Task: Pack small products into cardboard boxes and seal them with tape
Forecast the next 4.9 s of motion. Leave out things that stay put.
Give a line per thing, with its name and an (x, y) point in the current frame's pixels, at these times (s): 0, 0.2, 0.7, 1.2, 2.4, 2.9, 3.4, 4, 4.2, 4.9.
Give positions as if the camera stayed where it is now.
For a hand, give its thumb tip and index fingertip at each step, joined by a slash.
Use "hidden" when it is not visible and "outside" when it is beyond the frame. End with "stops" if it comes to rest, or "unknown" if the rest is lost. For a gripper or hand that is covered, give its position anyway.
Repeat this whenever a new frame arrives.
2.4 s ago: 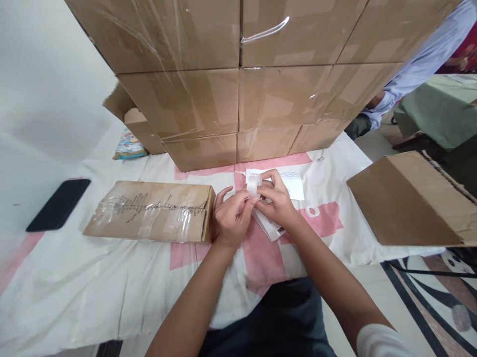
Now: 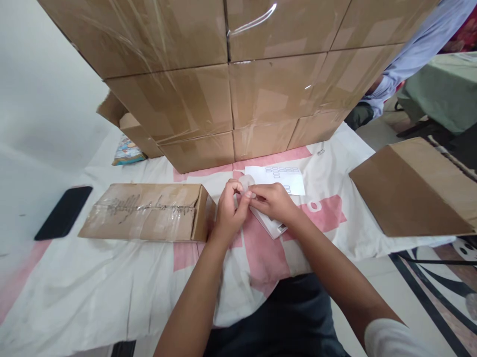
roll of clear tape: (247, 186) (247, 184) (252, 187) (253, 191) (263, 196) (265, 199) (270, 198) stops
left hand: (248, 193)/(243, 193) (250, 195)/(244, 193) (255, 204)/(244, 203) (258, 210)/(248, 211) (271, 212)/(259, 211) (274, 212)/(264, 202) (277, 214)/(266, 207) (278, 213)/(266, 206) (276, 213)/(266, 206) (274, 210)/(266, 208)
right hand: (246, 197)/(252, 203) (248, 195)/(248, 196) (251, 203)/(246, 193) (256, 205)/(250, 200) (273, 175)/(266, 197) (267, 199)/(275, 191) (274, 193)/(284, 187) stops

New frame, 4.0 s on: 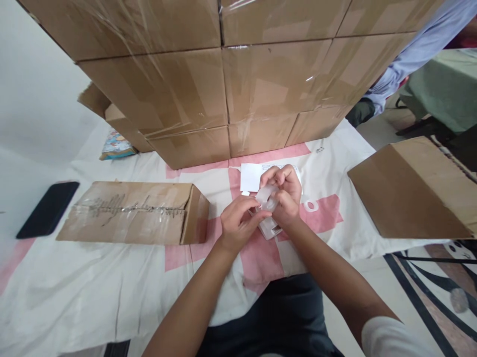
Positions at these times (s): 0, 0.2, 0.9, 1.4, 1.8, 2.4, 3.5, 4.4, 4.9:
roll of clear tape: (267, 197) (267, 197) (265, 195) (266, 194) (265, 195) (264, 195) (261, 199) (267, 205) (271, 214)
left hand: (274, 215)/(262, 207) (272, 214)/(261, 207) (269, 211)/(261, 209) (267, 208)/(263, 205) (269, 209)/(261, 211) (267, 207)/(263, 208) (253, 210)/(262, 205) (272, 220)/(263, 213) unknown
right hand: (271, 193)/(282, 185) (270, 192)/(281, 185) (269, 191)/(279, 185) (270, 191)/(278, 185) (268, 189)/(277, 184) (268, 188)/(277, 184) (260, 195)/(256, 187) (280, 196)/(263, 194) (285, 198)/(264, 206)

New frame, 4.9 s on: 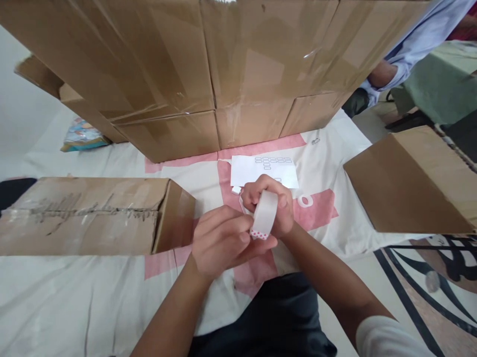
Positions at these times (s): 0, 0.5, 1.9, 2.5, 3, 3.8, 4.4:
roll of clear tape: (264, 215) (266, 218) (270, 214) (264, 204) (262, 197) (261, 194) (260, 192)
right hand: (281, 196)/(256, 204) (279, 202)/(253, 207) (279, 201)/(256, 196) (275, 194)/(256, 193) (272, 182)/(255, 185) (271, 178)/(255, 183) (272, 176)/(254, 184)

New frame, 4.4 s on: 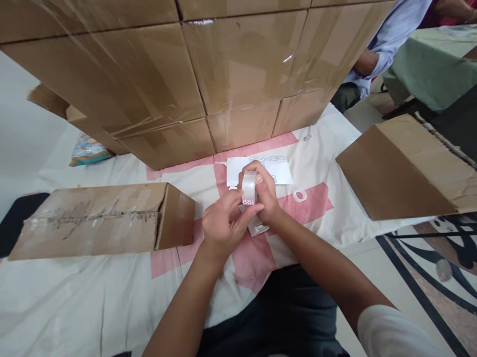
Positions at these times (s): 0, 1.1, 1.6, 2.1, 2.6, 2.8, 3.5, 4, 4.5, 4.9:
roll of clear tape: (249, 188) (246, 187) (247, 186) (245, 183) (245, 181) (246, 182) (245, 180) (241, 185) (244, 184) (250, 180)
left hand: (262, 208)/(246, 197) (258, 205)/(246, 192) (250, 203)/(247, 199) (253, 201)/(243, 189) (251, 199)/(243, 192) (251, 200)/(244, 188) (249, 198)/(245, 190) (243, 199)/(238, 187) (231, 206)/(237, 202) (223, 216)/(247, 199)

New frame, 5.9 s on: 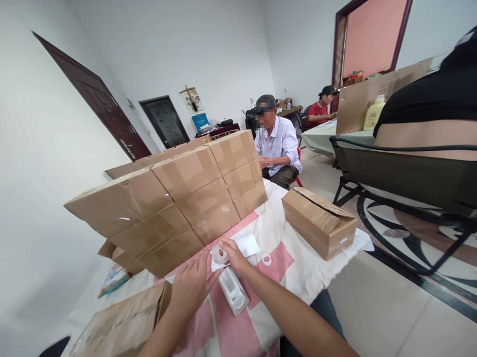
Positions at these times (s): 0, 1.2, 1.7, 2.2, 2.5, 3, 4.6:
left hand: (218, 266)/(208, 255) (210, 263)/(207, 257) (212, 258)/(214, 259) (212, 263)/(214, 264) (219, 259)/(220, 254) (216, 260)/(219, 260) (213, 271)/(219, 273)
right hand: (218, 242)/(221, 252) (217, 242)/(222, 248) (216, 243)/(222, 249) (217, 245)/(223, 255) (216, 246)/(221, 255) (215, 247)/(222, 256) (212, 250)/(219, 255)

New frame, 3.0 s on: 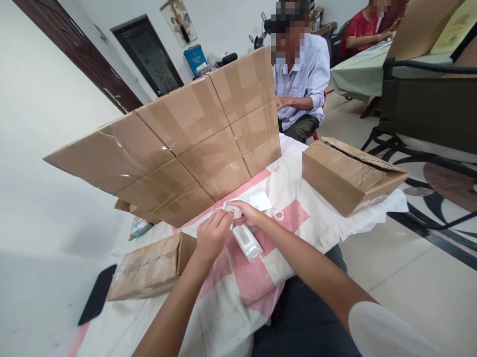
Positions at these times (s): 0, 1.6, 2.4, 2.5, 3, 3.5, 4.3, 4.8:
left hand: (230, 217)/(232, 217) (226, 227)/(233, 228) (226, 221)/(231, 221) (226, 219)/(228, 221) (223, 216)/(225, 217) (226, 220)/(227, 220) unknown

